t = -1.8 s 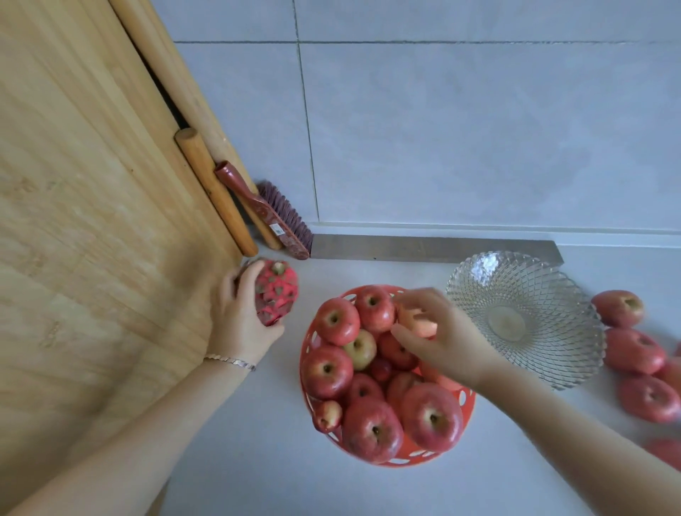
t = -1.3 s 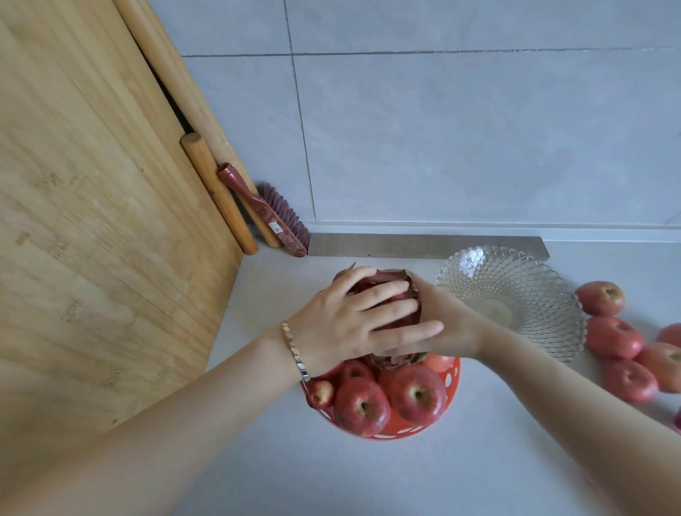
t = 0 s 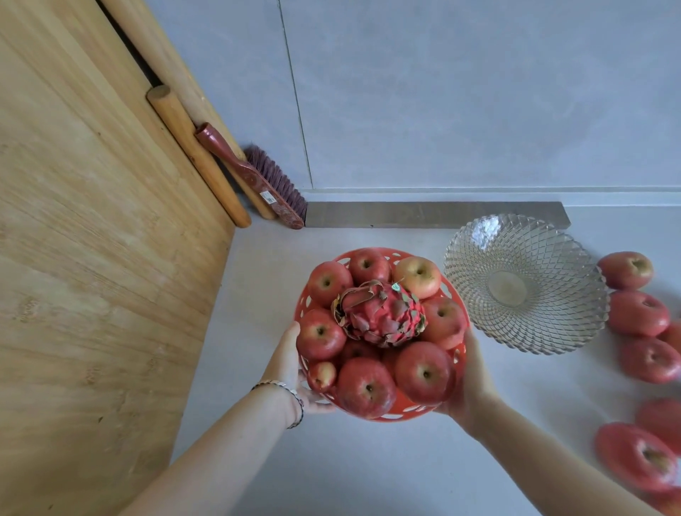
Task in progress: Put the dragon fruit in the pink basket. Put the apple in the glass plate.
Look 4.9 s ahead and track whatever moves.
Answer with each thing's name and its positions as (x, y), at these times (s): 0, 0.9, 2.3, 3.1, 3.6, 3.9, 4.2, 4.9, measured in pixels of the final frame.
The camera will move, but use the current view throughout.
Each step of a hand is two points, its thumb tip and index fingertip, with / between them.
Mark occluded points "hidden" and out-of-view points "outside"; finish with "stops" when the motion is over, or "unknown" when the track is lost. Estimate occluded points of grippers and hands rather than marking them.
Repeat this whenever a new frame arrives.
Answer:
dragon fruit with sticker: (380, 313) (363, 226) stops
pink basket of apples: (381, 334) (361, 247) stops
yellow-red apple: (416, 278) (401, 209) stops
glass plate: (526, 284) (526, 284) (531, 328) (536, 364) stops
red apple: (635, 455) (635, 455) (635, 455) (641, 458) (546, 352) (496, 329) (500, 309) (511, 309)
red apple: (662, 423) (662, 423) outside outside outside (546, 351) (515, 355) (523, 364)
left hand: (308, 323)/(326, 343) (322, 250)/(307, 255) (512, 389)/(466, 356) (617, 470)/(658, 421) (570, 378)/(537, 314) (516, 355)/(486, 298) (516, 332)/(489, 277) (524, 324)/(518, 287)
right hand: (461, 321)/(423, 335) (415, 266)/(406, 284) outside/(648, 398) outside outside/(649, 353) (528, 376)/(528, 321) (508, 381)/(501, 321) (632, 340)/(643, 313)

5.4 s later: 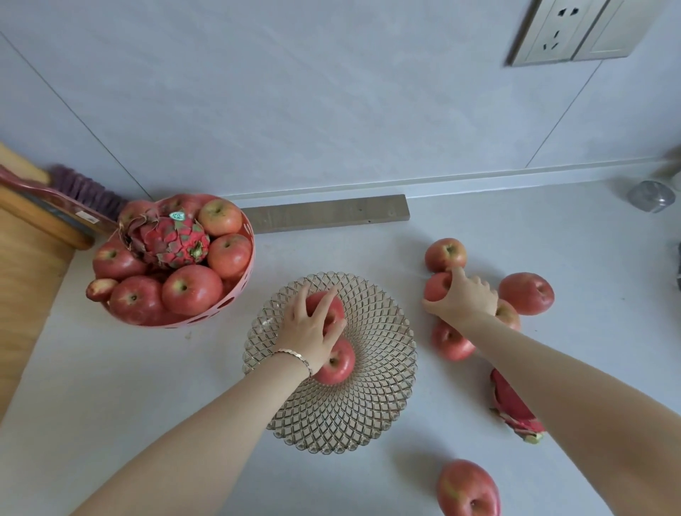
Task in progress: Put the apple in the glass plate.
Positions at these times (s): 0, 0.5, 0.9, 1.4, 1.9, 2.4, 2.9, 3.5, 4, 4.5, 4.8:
red apple: (443, 289) (399, 370) (381, 392) (355, 403) (337, 412) (331, 405) (339, 412) stops
red apple: (468, 490) (468, 490) (468, 490) (468, 490) (468, 490) (468, 490) (468, 490) (427, 411) (385, 364) (281, 353) (285, 374)
yellow-red apple: (504, 317) (504, 317) (504, 317) (504, 317) (504, 317) (504, 317) (504, 317) (504, 317) (488, 322) (417, 318) (378, 365)
left hand: (343, 318)/(335, 285) (337, 361)/(317, 350) (334, 358)/(319, 349) (335, 361)/(322, 350) (333, 354)/(314, 346) (330, 352)/(311, 344) (344, 370)/(327, 326) (451, 460)/(439, 364) (418, 393)/(388, 333) (309, 374)/(282, 330) (298, 398)/(298, 339)
right hand: (426, 300)/(451, 276) (403, 363)/(379, 351) (385, 377)/(361, 372) (346, 388)/(333, 379) (319, 394)/(341, 397) (315, 429)/(343, 372) (420, 461)/(442, 424) (406, 419)/(397, 401) (490, 349)/(467, 300) (415, 347)/(399, 286) (385, 396)/(362, 337)

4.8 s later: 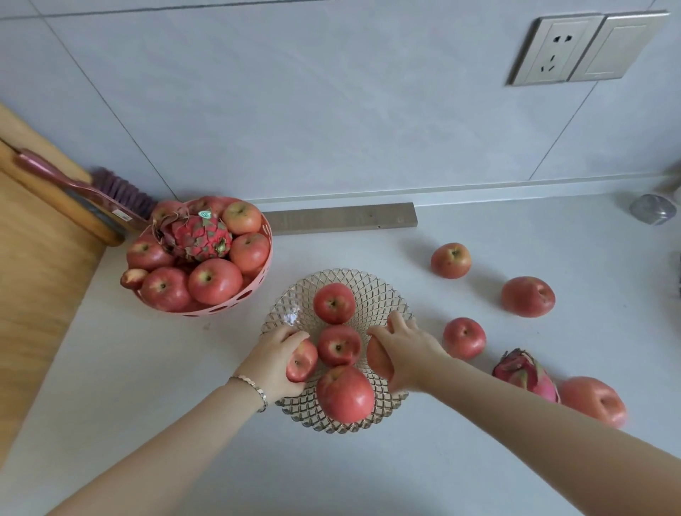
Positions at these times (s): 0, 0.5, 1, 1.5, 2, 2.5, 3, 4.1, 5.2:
red apple: (464, 338) (464, 338) (464, 338) (460, 338) (408, 314) (348, 301) (296, 311) (300, 323) (306, 320)
red apple: (451, 261) (451, 261) (451, 261) (451, 261) (451, 261) (447, 259) (411, 278) (343, 318) (337, 287)
left hand: (308, 384)/(309, 331) (312, 382)/(311, 337) (311, 392)/(309, 335) (341, 343)/(341, 307) (425, 337)/(421, 279) (369, 320)/(353, 277) (318, 341)/(305, 288) (315, 335)/(306, 297) (317, 323)/(306, 294)
right hand: (391, 385)/(370, 330) (378, 389)/(362, 321) (384, 388)/(370, 323) (452, 357)/(446, 313) (391, 309)/(389, 302) (439, 276)/(442, 246) (411, 271)/(396, 269) (331, 298)/(333, 307) (333, 262)/(330, 277)

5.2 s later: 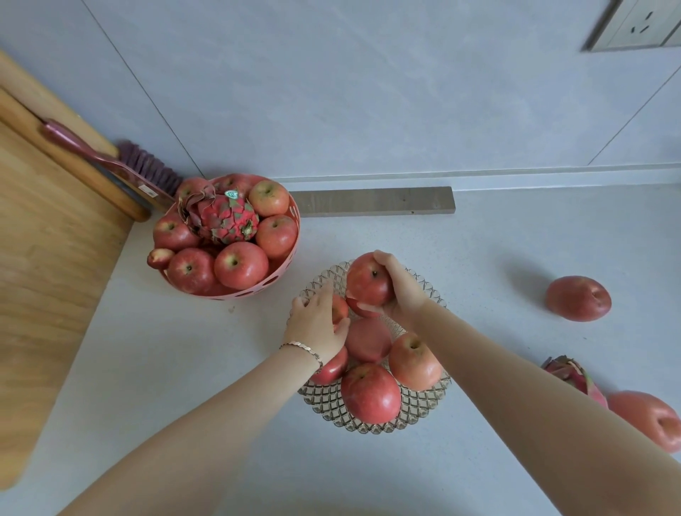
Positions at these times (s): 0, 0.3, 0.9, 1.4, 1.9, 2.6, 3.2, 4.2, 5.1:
red apple: (370, 280) (383, 277) (409, 308) (411, 314) (411, 319) (421, 323) stops
red apple: (578, 298) (578, 298) (578, 298) (578, 298) (578, 298) (570, 291) (496, 285) (369, 310) (366, 310)
red apple: (646, 420) (646, 420) (646, 420) (646, 420) (646, 420) (646, 420) (646, 420) (646, 420) (603, 395)
left hand: (345, 314)/(334, 283) (342, 314)/(337, 289) (415, 380)/(415, 347) (409, 387)/(418, 361) (412, 393)/(419, 362) (436, 334)/(443, 324) (443, 347)/(450, 275) (389, 337)/(357, 275) (603, 452)/(590, 356)
right hand: (366, 252)/(360, 266) (383, 252)/(370, 264) (404, 288)/(416, 305) (409, 300)/(419, 292) (398, 336)/(397, 298) (560, 280)/(554, 263) (479, 292)/(501, 255) (499, 378)/(488, 361) (560, 421)/(594, 351)

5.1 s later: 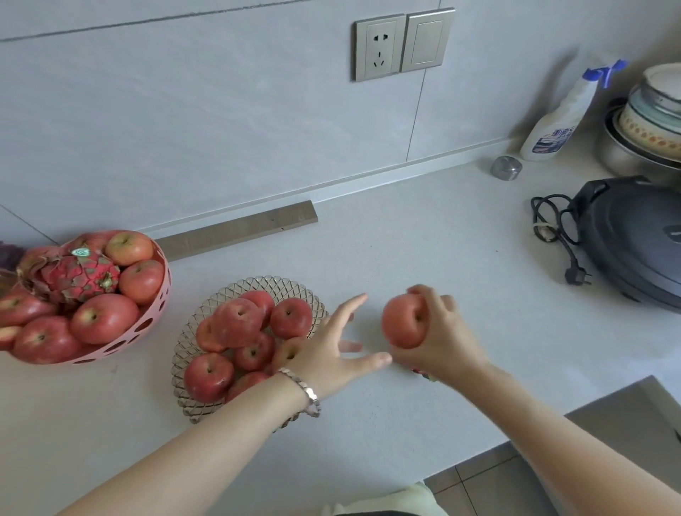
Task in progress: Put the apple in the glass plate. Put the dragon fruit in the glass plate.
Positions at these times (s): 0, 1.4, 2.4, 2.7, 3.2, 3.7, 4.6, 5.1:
glass plate: (252, 352) (252, 352) (252, 352) (252, 352) (252, 352) (252, 352) (254, 356) (244, 295)
red apple: (248, 389) (248, 389) (248, 389) (248, 389) (248, 389) (248, 389) (246, 401) (238, 325)
red apple: (209, 377) (209, 377) (209, 377) (209, 377) (209, 377) (209, 377) (203, 381) (201, 317)
yellow-red apple: (292, 356) (292, 356) (292, 356) (292, 356) (292, 356) (292, 356) (294, 367) (279, 299)
red apple: (210, 334) (210, 334) hidden hidden hidden hidden (205, 338) (200, 283)
red apple: (236, 321) (236, 321) (226, 318) (240, 314) (229, 314) (235, 314) (236, 315) (227, 260)
red apple: (406, 320) (222, 366) (218, 369) (224, 369) (223, 367) (220, 368) (231, 366) (225, 299)
pink dragon fruit with green scales: (424, 371) (251, 302) (240, 292) (257, 291) (262, 328) (262, 332) (273, 330) (258, 265)
left hand: (398, 358)/(379, 292) (239, 380)/(218, 335) (244, 344)/(234, 297) (243, 346)/(243, 315) (220, 348)/(225, 309) (240, 361)/(240, 293) (176, 360)/(201, 402) (190, 301)/(212, 322)
right hand: (389, 352)/(402, 292) (267, 274)/(243, 298) (250, 263)/(233, 289) (276, 265)/(243, 286) (247, 322)/(289, 297) (247, 324)/(261, 303) (309, 319)/(306, 350) (300, 260)/(306, 288)

